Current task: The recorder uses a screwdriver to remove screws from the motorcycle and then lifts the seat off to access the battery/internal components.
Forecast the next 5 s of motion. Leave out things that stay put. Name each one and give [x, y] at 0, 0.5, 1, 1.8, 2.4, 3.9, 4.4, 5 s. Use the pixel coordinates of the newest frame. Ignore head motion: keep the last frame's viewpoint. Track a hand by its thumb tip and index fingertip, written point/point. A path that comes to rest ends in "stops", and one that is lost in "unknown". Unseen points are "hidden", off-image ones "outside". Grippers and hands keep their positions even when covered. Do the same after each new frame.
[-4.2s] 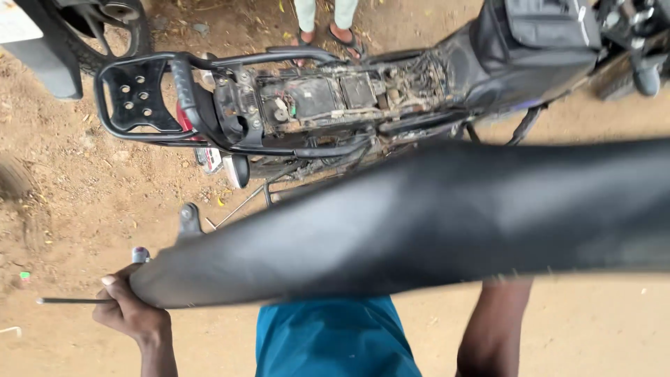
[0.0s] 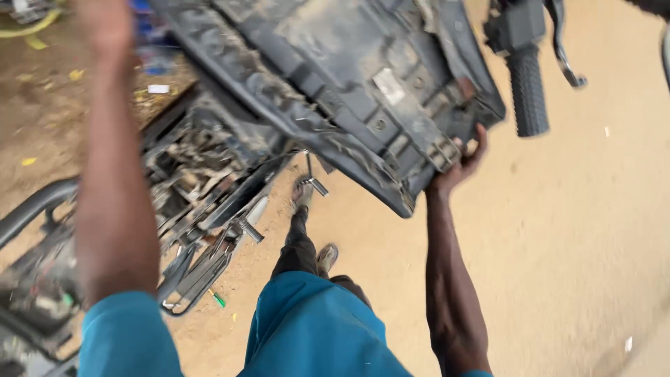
black motorcycle seat: [345, 73] [354, 56] outside stops
blue patterned cloth: [153, 42] hidden hidden [265, 282] [157, 320] [269, 250] [273, 233] [308, 227]
red T-handle screwdriver: hidden hidden hidden [255, 258] [150, 282] [225, 232] [236, 228] [311, 189]
right hand: [454, 138]/[478, 124] [464, 114]/[492, 92] [476, 128]/[493, 112] [269, 282]/[263, 263] [168, 318]/[164, 302] [259, 261]/[243, 254] [253, 252]/[244, 251] [302, 227]/[302, 220]

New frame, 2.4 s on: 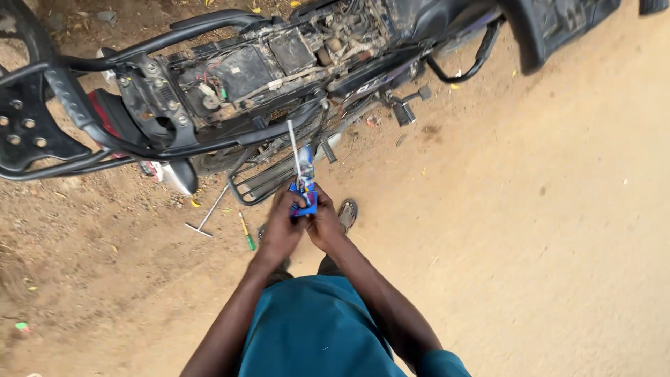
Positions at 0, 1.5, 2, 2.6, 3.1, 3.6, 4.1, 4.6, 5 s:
blue patterned cloth: [304, 197] [392, 175] [383, 171] [401, 182] [410, 201] [436, 224] [488, 208] [455, 204] [442, 195]
red T-handle screwdriver: [298, 170] [378, 142] [373, 148] [409, 153] [404, 191] [419, 200] [488, 211] [457, 259] [455, 256]
left hand: [303, 214]/[299, 206] [389, 189]/[380, 167] [384, 158]/[378, 165] [408, 177]/[395, 174] [423, 218]/[422, 219] [463, 226]/[465, 199] [481, 197]/[480, 192] [432, 174]/[447, 185] [407, 178]/[418, 177]
right hand: [302, 204]/[302, 190] [385, 180]/[372, 171] [369, 179]/[361, 177] [394, 181]/[395, 176] [397, 219]/[390, 211] [413, 229]/[406, 219] [472, 240]/[478, 228] [468, 273]/[451, 265] [460, 261]/[448, 260]

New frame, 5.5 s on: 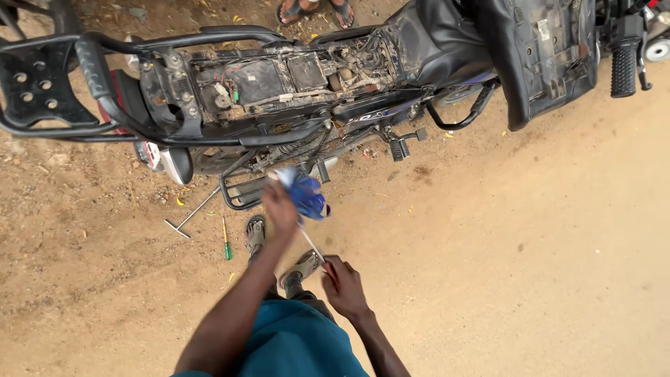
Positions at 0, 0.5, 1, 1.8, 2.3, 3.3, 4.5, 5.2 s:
blue patterned cloth: [304, 194] [367, 204] [341, 228] [304, 200] [309, 216] [303, 203] [293, 154] [303, 158]
red T-handle screwdriver: [319, 254] [323, 211] [325, 176] [387, 219] [361, 214] [313, 233] [349, 135] [317, 152]
left hand: [274, 175]/[285, 172] [359, 234]/[357, 208] [344, 224]/[347, 218] [302, 216]/[312, 204] [312, 222]/[316, 219] [276, 184]/[299, 193] [269, 174]/[284, 167] [302, 171]/[296, 162]
right hand: [325, 274]/[324, 261] [350, 219]/[355, 205] [349, 238]/[343, 226] [371, 246]/[378, 233] [344, 242]/[356, 226] [326, 237]/[313, 226] [343, 160]/[347, 150] [325, 186]/[321, 172]

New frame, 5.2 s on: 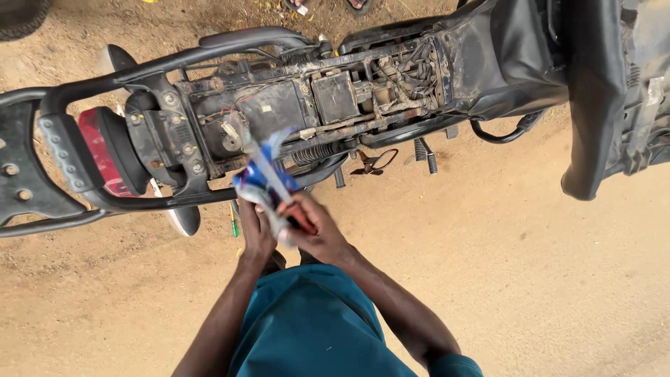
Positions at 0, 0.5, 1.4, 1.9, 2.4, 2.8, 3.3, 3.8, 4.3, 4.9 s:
blue patterned cloth: [264, 188] [272, 209] [196, 209] [175, 208] [260, 230] [187, 209] [206, 220] [215, 165] [70, 199] [41, 226]
red T-handle screwdriver: [280, 188] [240, 217] [166, 200] [224, 278] [221, 226] [265, 166] [282, 56] [237, 189] [275, 187] [214, 120]
left hand: [262, 203]/[259, 184] [248, 206]/[265, 200] [164, 187]/[179, 187] [139, 182]/[164, 175] [240, 217]/[264, 216] [154, 195]/[207, 178] [175, 205]/[221, 185] [189, 169]/[205, 152] [6, 225]/[11, 180] outside
right hand: [284, 235]/[283, 214] [284, 235]/[247, 229] [213, 262]/[212, 245] [248, 300]/[252, 283] [254, 257]/[233, 237] [291, 180]/[269, 167] [288, 56]/[271, 43] [260, 206]/[244, 178] [295, 220]/[285, 192] [223, 175]/[226, 128]

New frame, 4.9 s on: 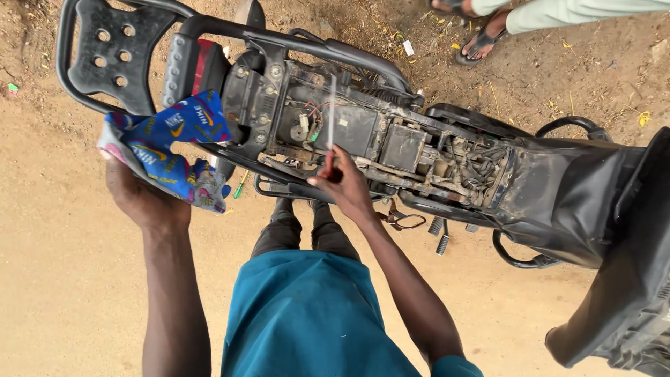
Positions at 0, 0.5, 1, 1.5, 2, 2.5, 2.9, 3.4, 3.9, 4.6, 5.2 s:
blue patterned cloth: [173, 152] [157, 148] [158, 138] [171, 137] [208, 142] [326, 229] [340, 233] [325, 232] [365, 223] [348, 214] [353, 219]
red T-handle screwdriver: [331, 136] [297, 111] [290, 151] [288, 128] [314, 124] stops
left hand: [104, 156]/[133, 130] [99, 145]/[127, 125] [108, 131]/[130, 111] [121, 150]/[146, 125] [214, 181]/[220, 167] [332, 219]/[335, 192] [335, 216]/[344, 206] [320, 209]/[355, 212] [363, 205]/[377, 200] [349, 212]/[348, 209] [355, 225]/[356, 212]
right hand: [311, 180]/[331, 144] [292, 162]/[300, 131] [299, 189]/[301, 171] [293, 171]/[299, 150] [253, 205]/[262, 196] [372, 217]/[339, 231] [350, 254]/[333, 233] [377, 223]/[368, 226] [364, 203]/[368, 206] [349, 218]/[360, 201] [362, 212]/[352, 196]

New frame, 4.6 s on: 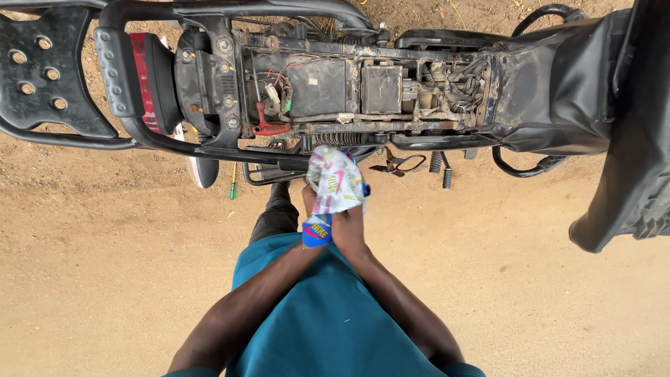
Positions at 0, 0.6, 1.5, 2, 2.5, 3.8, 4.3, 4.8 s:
blue patterned cloth: [334, 191] [337, 196] [304, 191] [314, 201] [313, 201] [341, 165] [320, 166] [313, 190]
left hand: [335, 187]/[334, 185] [340, 202]/[338, 188] [305, 179]/[311, 175] [319, 190]/[323, 187] [320, 189]/[323, 188] [347, 182]/[344, 166] [307, 153]/[318, 150] [294, 174]/[302, 181]
right hand: [334, 196]/[341, 175] [344, 186]/[331, 172] [382, 142]/[379, 137] [373, 104]/[371, 103] [374, 108]/[373, 107] [332, 169]/[330, 154] [401, 41]/[409, 10] [417, 8]/outside

